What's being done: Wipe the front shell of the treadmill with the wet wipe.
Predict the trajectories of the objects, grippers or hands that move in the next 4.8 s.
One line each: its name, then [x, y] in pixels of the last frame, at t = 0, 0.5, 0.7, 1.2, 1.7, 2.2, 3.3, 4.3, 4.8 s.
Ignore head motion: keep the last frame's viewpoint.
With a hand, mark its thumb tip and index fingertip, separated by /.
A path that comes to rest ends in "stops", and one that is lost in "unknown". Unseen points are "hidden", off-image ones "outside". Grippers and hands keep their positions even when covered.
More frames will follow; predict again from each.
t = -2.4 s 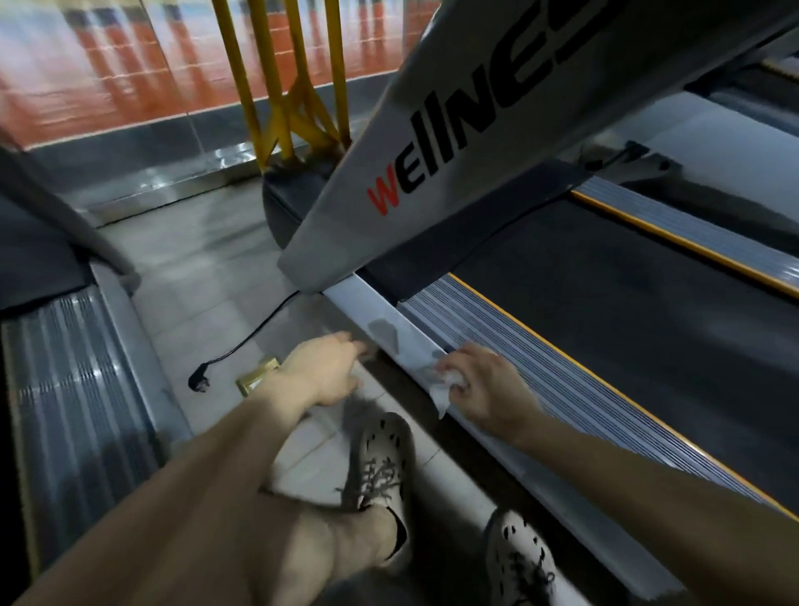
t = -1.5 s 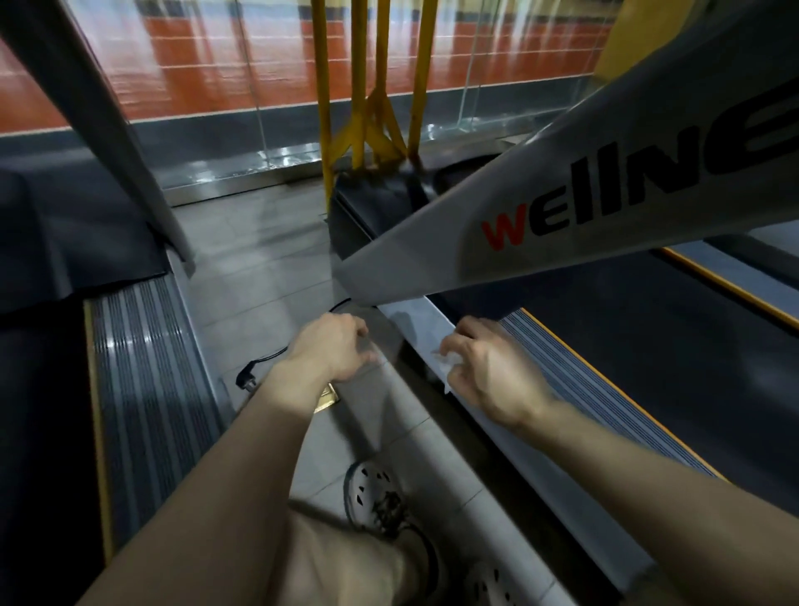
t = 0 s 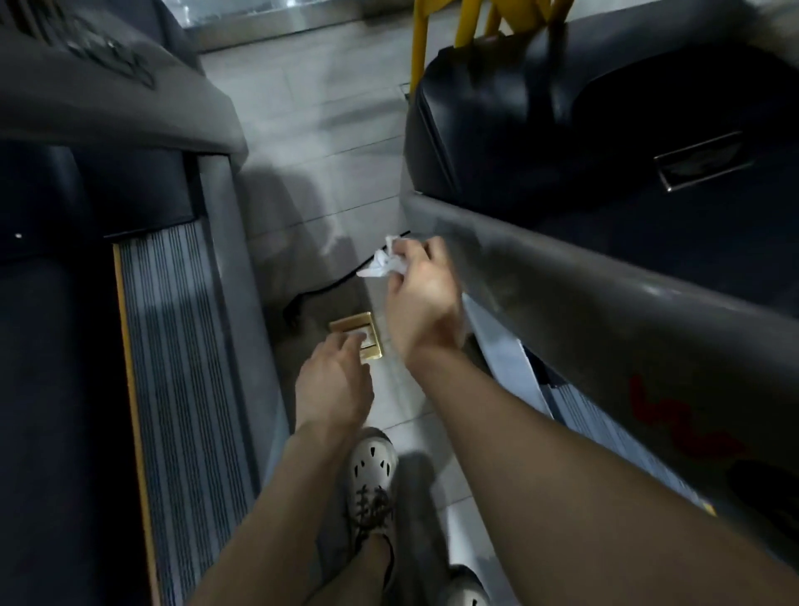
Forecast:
crumpled white wet wipe: [386, 261] [460, 143] [519, 158] [526, 107] [510, 80] [506, 49] [522, 164] [557, 271] [596, 335]
left hand: [355, 367]/[362, 342] [393, 207]/[389, 179] [435, 184]/[426, 156] [479, 171]/[460, 91] [480, 175]/[453, 87] [484, 170]/[434, 94] [489, 184]/[510, 129] [531, 232]/[547, 184] [532, 241]/[546, 186]
right hand: [399, 274]/[398, 247] [475, 128]/[477, 131] [531, 154]/[530, 149] [536, 128]/[531, 92] [502, 129]/[510, 91] [510, 79]/[505, 52] [542, 200]/[525, 171] [572, 323]/[556, 277] [606, 386]/[595, 338]

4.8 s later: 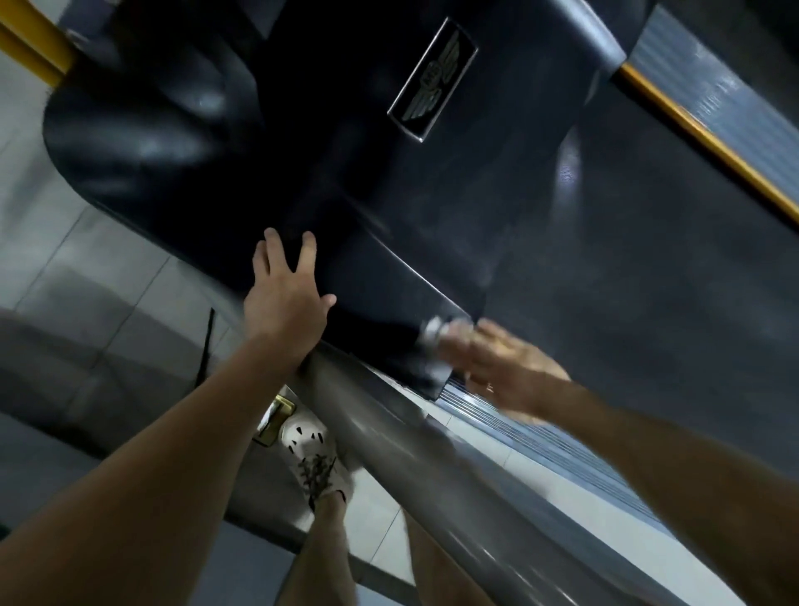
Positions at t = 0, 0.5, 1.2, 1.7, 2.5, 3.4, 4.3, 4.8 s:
crumpled white wet wipe: [439, 334] [361, 177] [451, 259] [488, 229] [394, 207] outside outside [233, 9]
left hand: [333, 292]/[304, 228] [331, 294]/[305, 228] [339, 290]/[325, 195] [358, 265]/[369, 168] [367, 267]/[364, 159] [308, 204]/[231, 65] [307, 207]/[229, 73] [308, 205]/[227, 76]
right hand: [469, 375]/[439, 342] [359, 235]/[354, 179] [440, 304]/[440, 258] [468, 270]/[474, 230] [403, 258]/[389, 200] [345, 59]/outside outside [268, 53]/[231, 17]

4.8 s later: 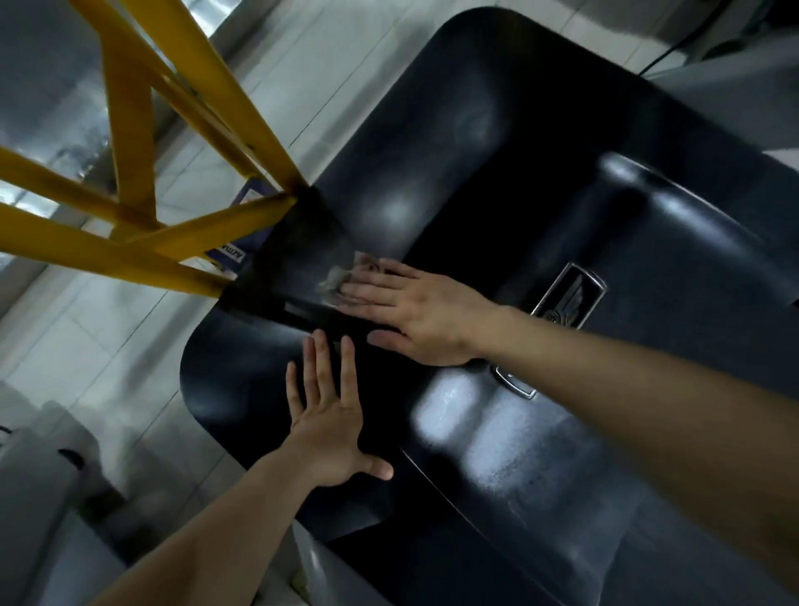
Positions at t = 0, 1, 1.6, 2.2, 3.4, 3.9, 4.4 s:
crumpled white wet wipe: [350, 281] [285, 297] [452, 130] [476, 107] [456, 155] [514, 211] [681, 190]
left hand: [398, 469]/[336, 337] [351, 433]/[267, 351] [356, 432]/[278, 355] [431, 299]/[370, 203] [426, 304]/[368, 203] [428, 305]/[368, 202] [429, 301]/[375, 203]
right hand: [376, 321]/[346, 284] [308, 332]/[289, 295] [422, 174]/[440, 125] [474, 148]/[462, 111] [435, 214]/[433, 161] [514, 270]/[508, 217] [614, 220]/[652, 187]

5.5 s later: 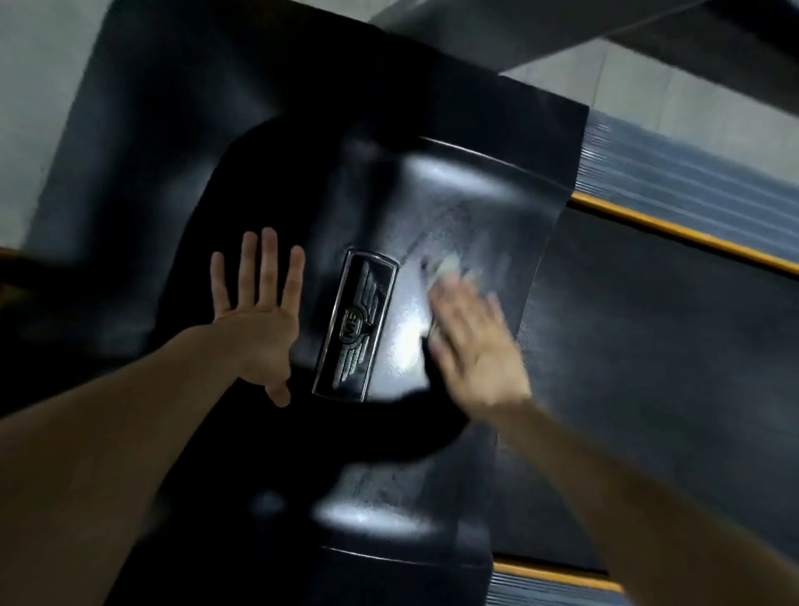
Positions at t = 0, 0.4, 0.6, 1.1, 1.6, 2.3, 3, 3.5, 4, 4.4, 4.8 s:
crumpled white wet wipe: [447, 276] [401, 401] [539, 228] [522, 282] [522, 278] [312, 152] [498, 91] [407, 49] [176, 50] outside outside
left hand: [296, 414]/[278, 246] [299, 416]/[278, 248] [297, 421]/[279, 249] [294, 426]/[284, 249] [308, 414]/[282, 238] [304, 369]/[265, 194] [295, 230]/[249, 167] [235, 164]/[200, 127] [220, 160]/[195, 130] [219, 165]/[170, 137] [217, 163]/[171, 134]
right hand: [433, 329]/[437, 280] [404, 465]/[389, 409] [496, 256]/[523, 223] [489, 312]/[506, 278] [483, 308]/[507, 275] [306, 216]/[307, 155] [465, 110]/[478, 95] [365, 56]/[392, 39] [202, 78]/[179, 65] outside [203, 41]/[211, 8]

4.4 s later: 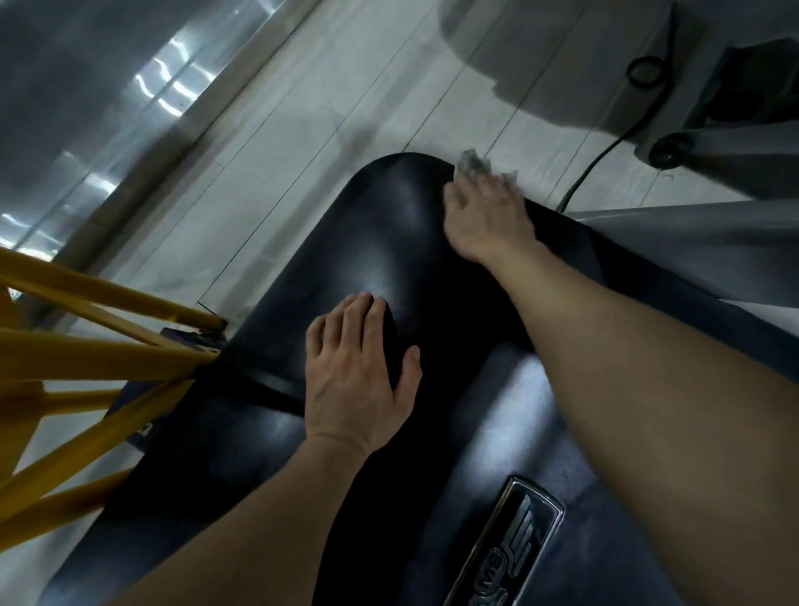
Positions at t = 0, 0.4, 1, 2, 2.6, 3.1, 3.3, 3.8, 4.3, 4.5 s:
crumpled white wet wipe: [482, 174] [457, 196] [675, 295] [632, 325] [762, 336] outside outside outside outside outside
left hand: [406, 343]/[369, 303] [406, 342]/[372, 302] [409, 351]/[432, 308] [574, 441]/[571, 331] [591, 493]/[580, 327] [592, 498]/[588, 329] [597, 501]/[585, 330] stops
right hand: [441, 185]/[451, 160] [430, 232]/[441, 195] [644, 309]/[644, 281] [612, 371]/[598, 319] [736, 366]/[721, 323] outside [758, 475]/[787, 428] outside outside outside

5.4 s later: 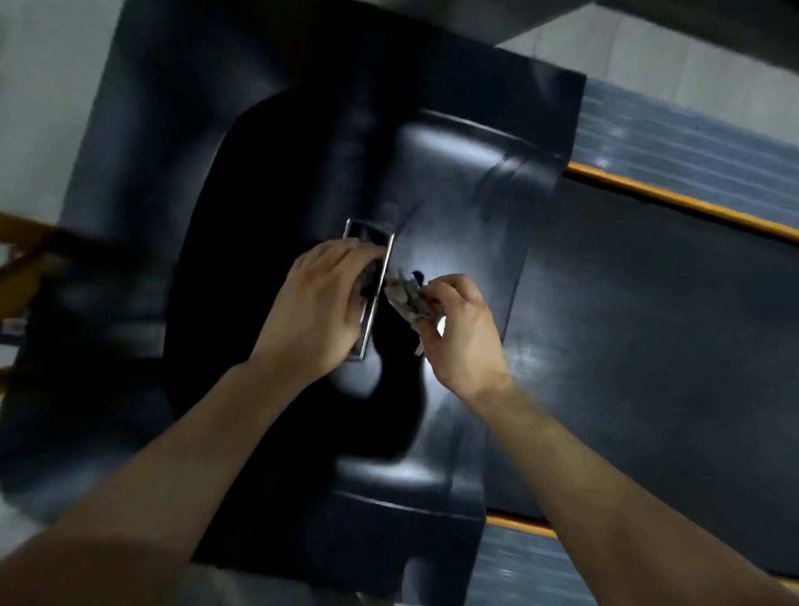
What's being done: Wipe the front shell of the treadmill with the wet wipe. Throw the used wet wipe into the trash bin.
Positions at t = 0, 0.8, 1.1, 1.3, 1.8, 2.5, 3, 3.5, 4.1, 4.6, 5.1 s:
crumpled white wet wipe: [408, 299] [256, 534] outside outside outside outside outside outside outside outside outside
left hand: [357, 282]/[377, 245] [257, 538]/[261, 497] outside outside outside outside outside outside outside outside outside
right hand: [429, 318]/[420, 297] [283, 522]/[266, 520] outside/[230, 582] outside outside outside outside outside outside outside outside

